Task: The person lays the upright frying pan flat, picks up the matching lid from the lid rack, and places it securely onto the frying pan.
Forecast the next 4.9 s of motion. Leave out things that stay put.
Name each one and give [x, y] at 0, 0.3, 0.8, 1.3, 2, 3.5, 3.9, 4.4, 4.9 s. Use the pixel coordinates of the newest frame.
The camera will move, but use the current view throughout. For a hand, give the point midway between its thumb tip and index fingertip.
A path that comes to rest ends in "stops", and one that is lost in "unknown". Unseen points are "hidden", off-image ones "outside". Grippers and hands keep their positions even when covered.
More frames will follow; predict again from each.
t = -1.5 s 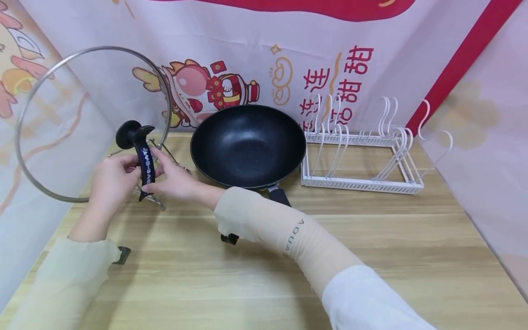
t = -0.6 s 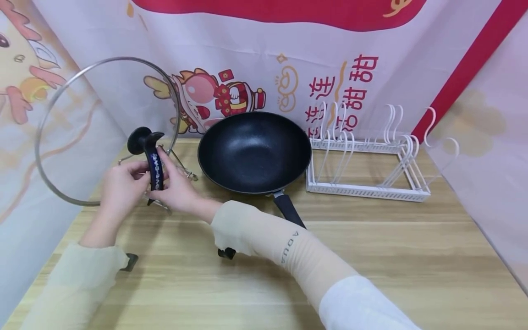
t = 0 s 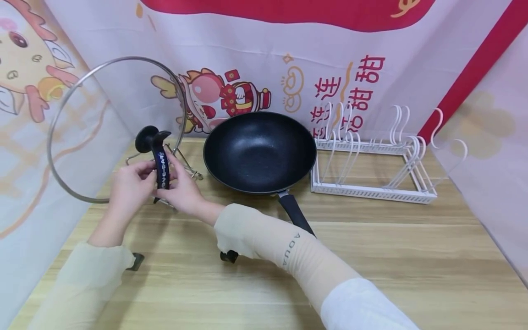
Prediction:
glass pan lid with black handle: [117, 129] [117, 129] [118, 129] [119, 128] [117, 127] [110, 119] [110, 114] [109, 109] [110, 103]
right hand: [156, 170] [156, 170] [155, 170] [155, 169] [156, 169] [154, 162] [155, 159] [156, 156] [157, 153]

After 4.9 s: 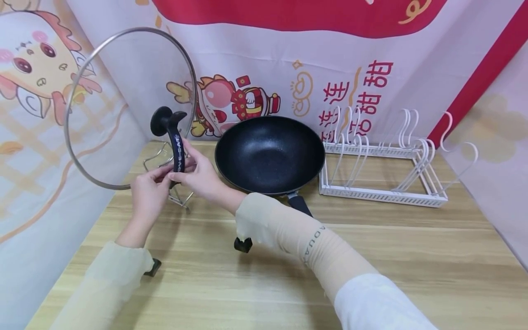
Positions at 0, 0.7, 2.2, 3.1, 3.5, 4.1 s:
glass pan lid with black handle: [130, 108] [127, 97] [161, 73] [182, 67] [193, 66] [204, 73]
left hand: [170, 168] [170, 168] [173, 168] [169, 165] [164, 157] [151, 135]
right hand: [173, 155] [171, 149] [197, 132] [218, 129] [227, 127] [238, 132]

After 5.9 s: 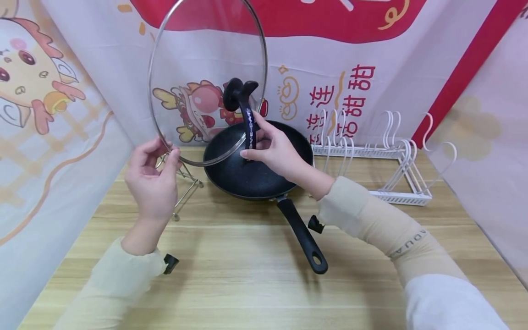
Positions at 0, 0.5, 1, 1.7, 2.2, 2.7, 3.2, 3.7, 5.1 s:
glass pan lid with black handle: [208, 75] [217, 81] [223, 84] [228, 90] [234, 96] [242, 101] [246, 104] [250, 110] [253, 121]
left hand: [170, 145] [180, 143] [185, 141] [188, 142] [191, 142] [196, 142] [197, 141] [200, 142] [201, 146]
right hand: [243, 130] [250, 131] [255, 131] [257, 131] [259, 131] [262, 133] stops

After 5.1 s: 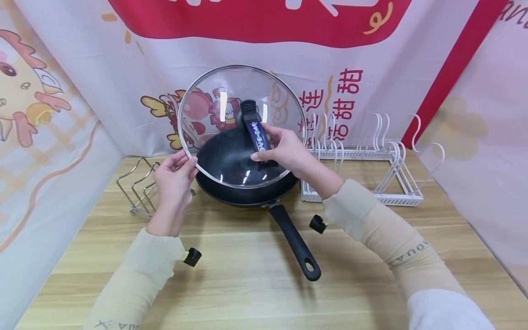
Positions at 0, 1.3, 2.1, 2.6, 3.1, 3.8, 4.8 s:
glass pan lid with black handle: [242, 126] [242, 131] [245, 138] [246, 141] [247, 142] [246, 147] [246, 152]
left hand: [190, 153] [187, 157] [192, 158] [193, 161] [194, 162] [192, 165] [192, 166]

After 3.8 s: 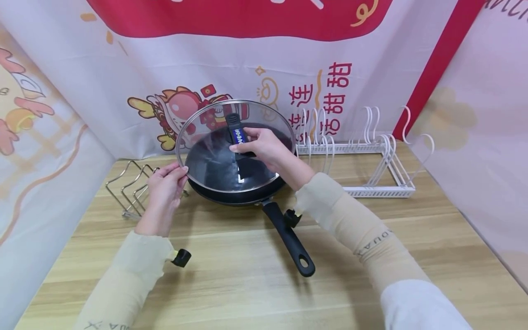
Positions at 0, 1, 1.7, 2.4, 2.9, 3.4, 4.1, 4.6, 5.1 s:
glass pan lid with black handle: [236, 146] [237, 150] [238, 154] [240, 158] [241, 159] stops
right hand: [232, 138] [232, 142] [234, 144] [236, 146] [236, 148] stops

